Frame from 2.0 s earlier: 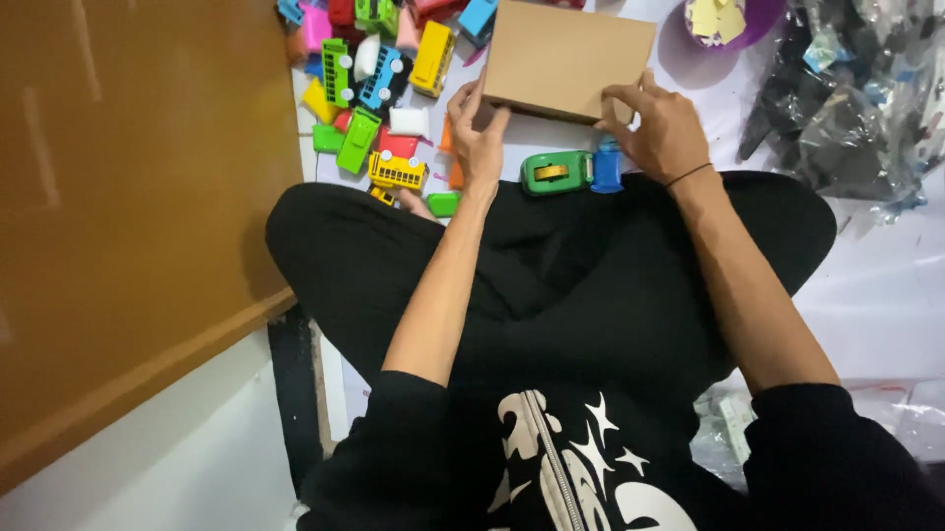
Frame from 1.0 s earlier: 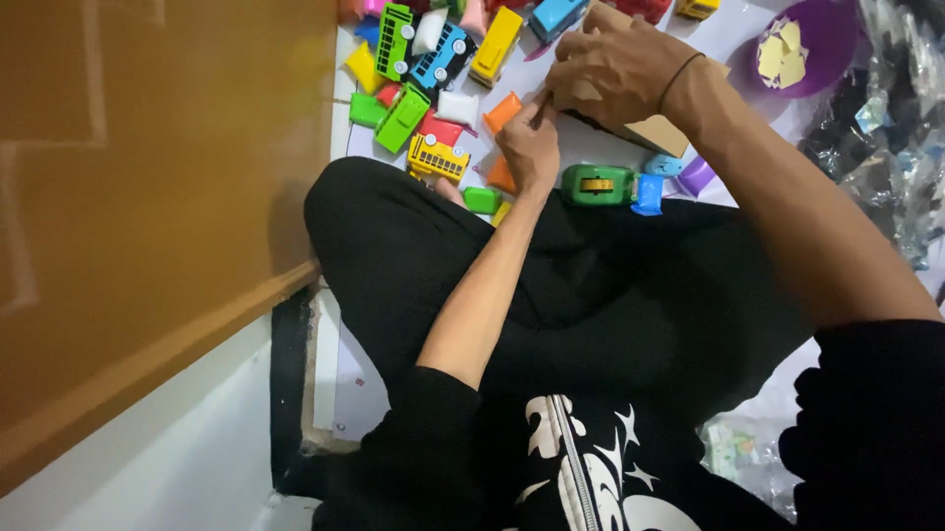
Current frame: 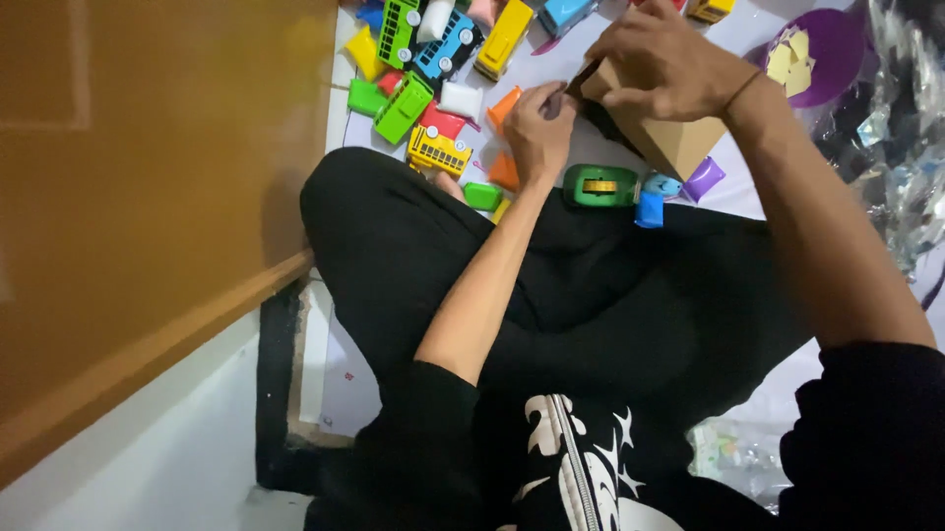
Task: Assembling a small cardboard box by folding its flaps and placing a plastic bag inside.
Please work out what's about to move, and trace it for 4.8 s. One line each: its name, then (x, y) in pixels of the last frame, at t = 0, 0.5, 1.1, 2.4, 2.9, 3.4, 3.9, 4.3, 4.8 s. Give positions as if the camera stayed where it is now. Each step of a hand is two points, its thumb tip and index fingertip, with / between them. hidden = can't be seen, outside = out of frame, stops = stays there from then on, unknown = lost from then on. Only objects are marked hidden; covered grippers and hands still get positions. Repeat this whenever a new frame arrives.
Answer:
small brown cardboard box: (661, 106) (659, 106) (666, 103) (664, 88) (664, 90) (664, 87) (671, 90) (655, 96) (641, 93)
left hand: (562, 101)/(565, 79) (568, 78)/(575, 97) (594, 69)/(601, 67) (562, 102)/(568, 103) (562, 101)/(565, 90) (561, 98)/(564, 90) (564, 95)/(566, 91) (561, 97)/(552, 91) (570, 98)/(553, 91)
right hand: (608, 111)/(591, 58) (632, 114)/(614, 61) (640, 111)/(608, 39) (577, 108)/(566, 90) (571, 121)/(570, 96) (569, 115)/(560, 83) (575, 117)/(563, 75) (574, 123)/(562, 66) (667, 148)/(688, 152)

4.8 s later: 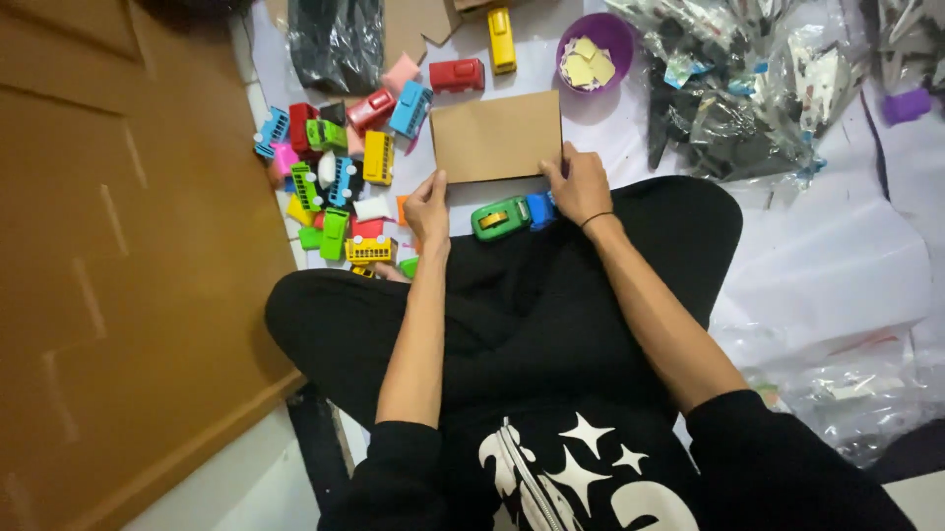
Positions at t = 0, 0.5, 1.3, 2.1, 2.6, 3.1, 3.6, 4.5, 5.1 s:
small brown cardboard box: (496, 137) (493, 134) (485, 140) (481, 141) (483, 141) (485, 143) (481, 139) (489, 140) (472, 136)
left hand: (443, 168)/(436, 168) (445, 178)/(436, 177) (466, 179)/(436, 174) (425, 130)/(425, 128) (431, 135)/(424, 129) (428, 134)/(423, 132) (486, 157)/(470, 110) (508, 171)/(472, 121) (471, 187)/(469, 156)
right hand: (540, 163)/(563, 156) (543, 150)/(555, 145) (521, 167)/(525, 136) (519, 83)/(529, 60) (525, 84)/(525, 64) (529, 96)/(533, 63) (527, 132)/(538, 93) (547, 161)/(559, 148) (539, 155)/(544, 137)

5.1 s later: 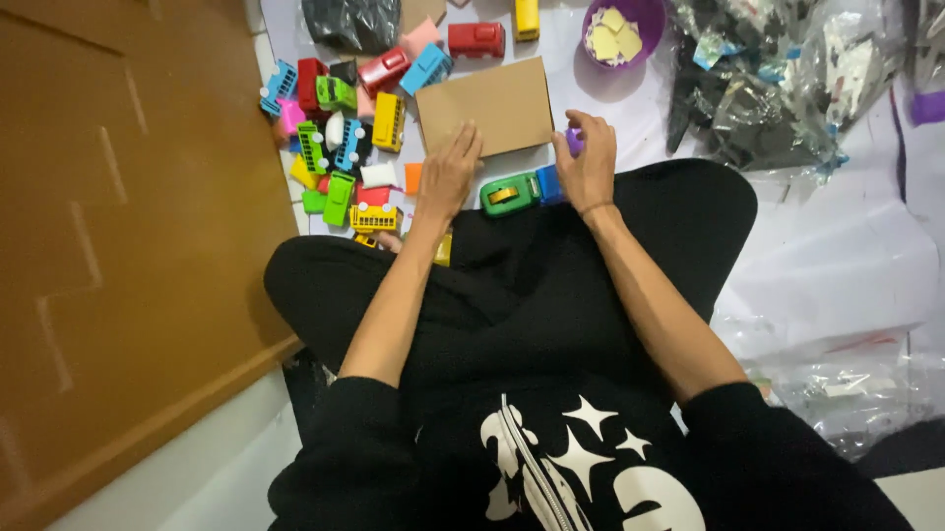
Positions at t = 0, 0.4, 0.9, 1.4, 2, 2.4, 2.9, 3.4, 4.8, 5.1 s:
green tape dispenser: (508, 195) (503, 196) (507, 198) (500, 194) (508, 197) (505, 194) (494, 191) stops
left hand: (479, 164)/(480, 131) (475, 209)/(468, 204) (503, 205)/(500, 191) (493, 200)/(486, 181) (504, 207)/(504, 196) (492, 197)/(494, 185) (490, 195)/(488, 182) (501, 195)/(502, 191) (504, 183)/(502, 189) (504, 183)/(501, 189)
right hand: (553, 135)/(560, 117) (508, 203)/(502, 196) (517, 192)/(515, 195) (512, 190)/(504, 188) (517, 204)/(520, 194) (516, 188)/(520, 186) (520, 185)/(523, 183) (534, 186)/(532, 182) (520, 189)/(522, 189) (534, 184)/(540, 181)

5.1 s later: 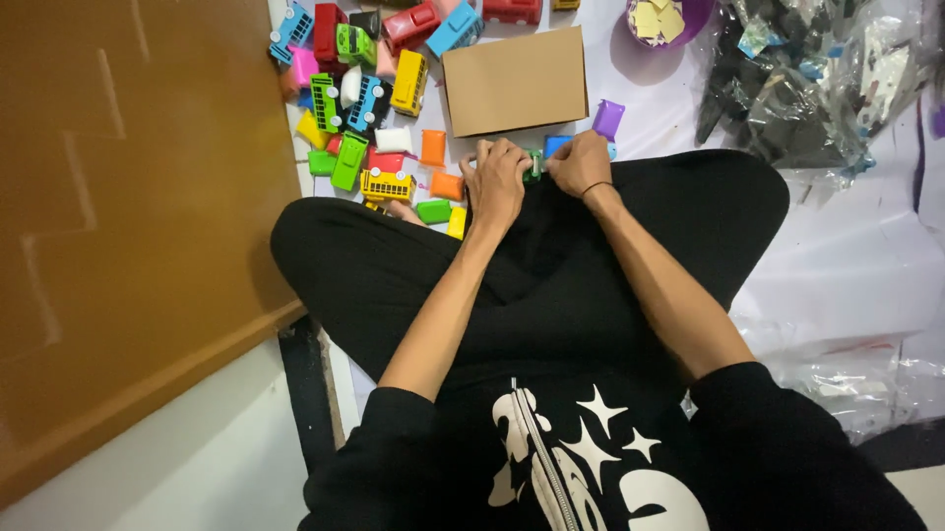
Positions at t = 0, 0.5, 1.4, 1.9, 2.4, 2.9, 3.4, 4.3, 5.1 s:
strip of clear tape: (545, 164) (545, 132) (531, 134) (528, 131) hidden hidden hidden hidden hidden
left hand: (530, 156)/(526, 163) (547, 126)/(541, 124) (530, 117)/(529, 118) (530, 113)/(528, 116) (528, 110)/(524, 110) (509, 106)/(513, 97) (530, 122)/(525, 110) (464, 116)/(440, 100) (473, 134)/(454, 126)
right hand: (556, 162)/(562, 159) (553, 136)/(552, 124) (533, 139)/(547, 133) (529, 135)/(533, 135) (542, 142)/(543, 141) (537, 129)/(532, 115) (534, 112)/(543, 120) (586, 73)/(593, 63) (677, 4)/outside

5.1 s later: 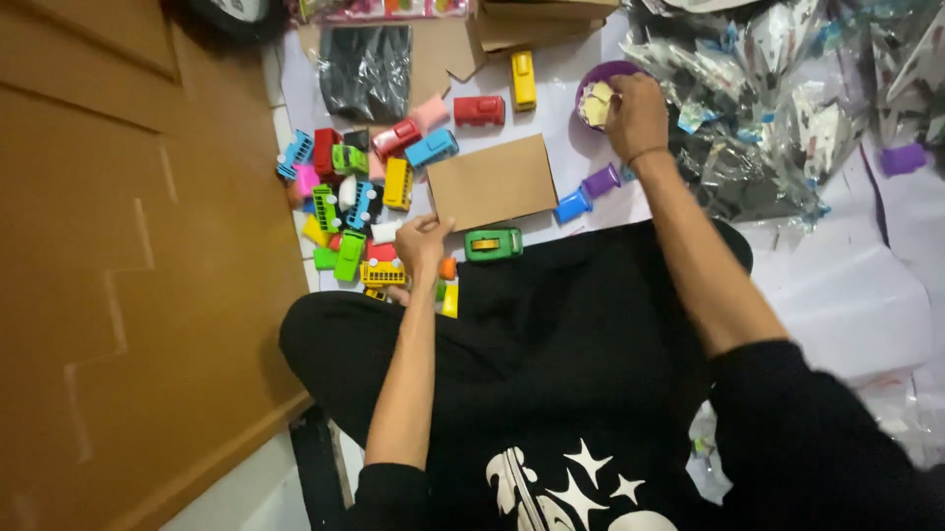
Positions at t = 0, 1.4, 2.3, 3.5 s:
pale yellow paper slip: (602, 93) (576, 155) (587, 163) (587, 163)
left hand: (453, 222)/(436, 217) (504, 234)/(495, 220) (477, 237)/(482, 233) (479, 234)/(482, 232)
right hand: (612, 100)/(607, 86) (586, 154)/(580, 151) (583, 110)/(599, 104) (604, 109)/(596, 104)

